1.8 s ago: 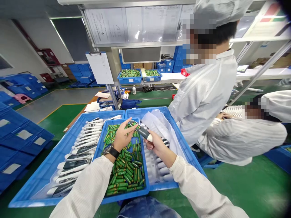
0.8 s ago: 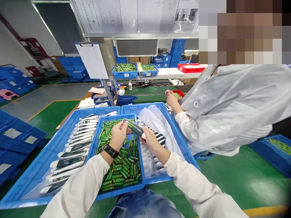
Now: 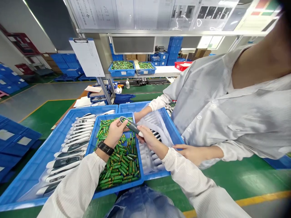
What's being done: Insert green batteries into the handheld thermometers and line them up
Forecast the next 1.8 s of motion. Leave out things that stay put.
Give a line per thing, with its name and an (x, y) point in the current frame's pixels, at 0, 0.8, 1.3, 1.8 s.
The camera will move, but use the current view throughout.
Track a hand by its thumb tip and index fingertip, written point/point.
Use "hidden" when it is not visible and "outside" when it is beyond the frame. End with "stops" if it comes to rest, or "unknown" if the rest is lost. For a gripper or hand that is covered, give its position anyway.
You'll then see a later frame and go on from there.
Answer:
white and dark grey thermometer: (132, 127) (130, 127) (131, 126) (153, 114)
green battery: (127, 122) (124, 122) (126, 121) (148, 110)
left hand: (129, 121)/(128, 121) (129, 121)/(127, 121) (129, 122)/(128, 122) (131, 141)/(129, 135)
right hand: (137, 127)/(137, 131) (134, 129)/(134, 132) (135, 128)/(136, 133) (153, 116)/(155, 120)

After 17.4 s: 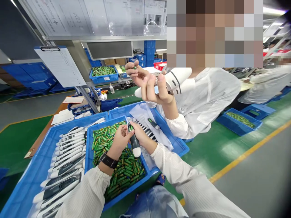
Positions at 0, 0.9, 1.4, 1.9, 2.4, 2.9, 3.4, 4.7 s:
white and dark grey thermometer: (134, 140) (148, 129) (153, 124) stops
white and dark grey thermometer: hidden hidden (135, 130) (134, 123) (143, 115) (141, 119) (139, 121) (135, 127)
green battery: hidden hidden hidden hidden (120, 129) (134, 134) (131, 127) (129, 125)
left hand: (135, 130)/(130, 128) (126, 138)/(121, 135) (130, 143)/(125, 139) (124, 136)/(123, 138) (125, 128)/(123, 129) (133, 135)/(132, 134) (130, 130)/(128, 127) (127, 129)/(128, 126)

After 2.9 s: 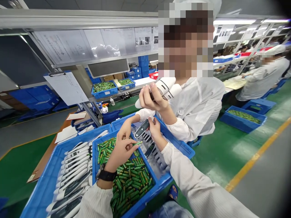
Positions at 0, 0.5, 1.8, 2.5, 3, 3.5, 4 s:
white and dark grey thermometer: (144, 127) (142, 130) (138, 136) (134, 137) (134, 136) (133, 142) (134, 139)
green battery: (138, 143) (135, 137) (132, 135) (128, 135) (130, 134) (128, 140) (129, 137)
left hand: (138, 144)/(137, 143) (134, 140)/(132, 137) (131, 139)/(132, 136) (130, 137)/(126, 130) (135, 138)/(132, 140) (134, 139)/(130, 144) (133, 138)/(131, 141)
right hand: (149, 117)/(150, 120) (147, 119)/(146, 120) (135, 136)/(133, 133) (136, 136)/(137, 137) (135, 138)/(138, 140) (133, 142)/(136, 143) (136, 141)/(133, 140)

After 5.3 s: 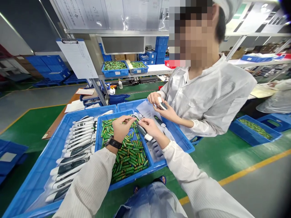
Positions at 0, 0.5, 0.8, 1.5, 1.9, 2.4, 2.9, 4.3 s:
white and dark grey thermometer: (143, 130) (143, 130) (142, 129) (141, 128) (140, 127) (140, 127) (139, 127) (144, 119)
green battery: (135, 121) (137, 120) (136, 119) (134, 119) (135, 119) (136, 119) (135, 120) (140, 115)
left hand: (135, 118)/(133, 119) (139, 121)/(137, 120) (139, 121)/(133, 112) (134, 122)/(138, 121) (135, 123)/(137, 122) (137, 122)/(134, 113) (133, 116)/(135, 119) (129, 129)/(125, 127)
right hand: (138, 122)/(139, 125) (138, 123)/(138, 126) (138, 123)/(138, 124) (139, 119)/(138, 124) (139, 119)/(138, 125) (140, 119)/(139, 125) (139, 121)/(138, 125) (146, 120)/(146, 121)

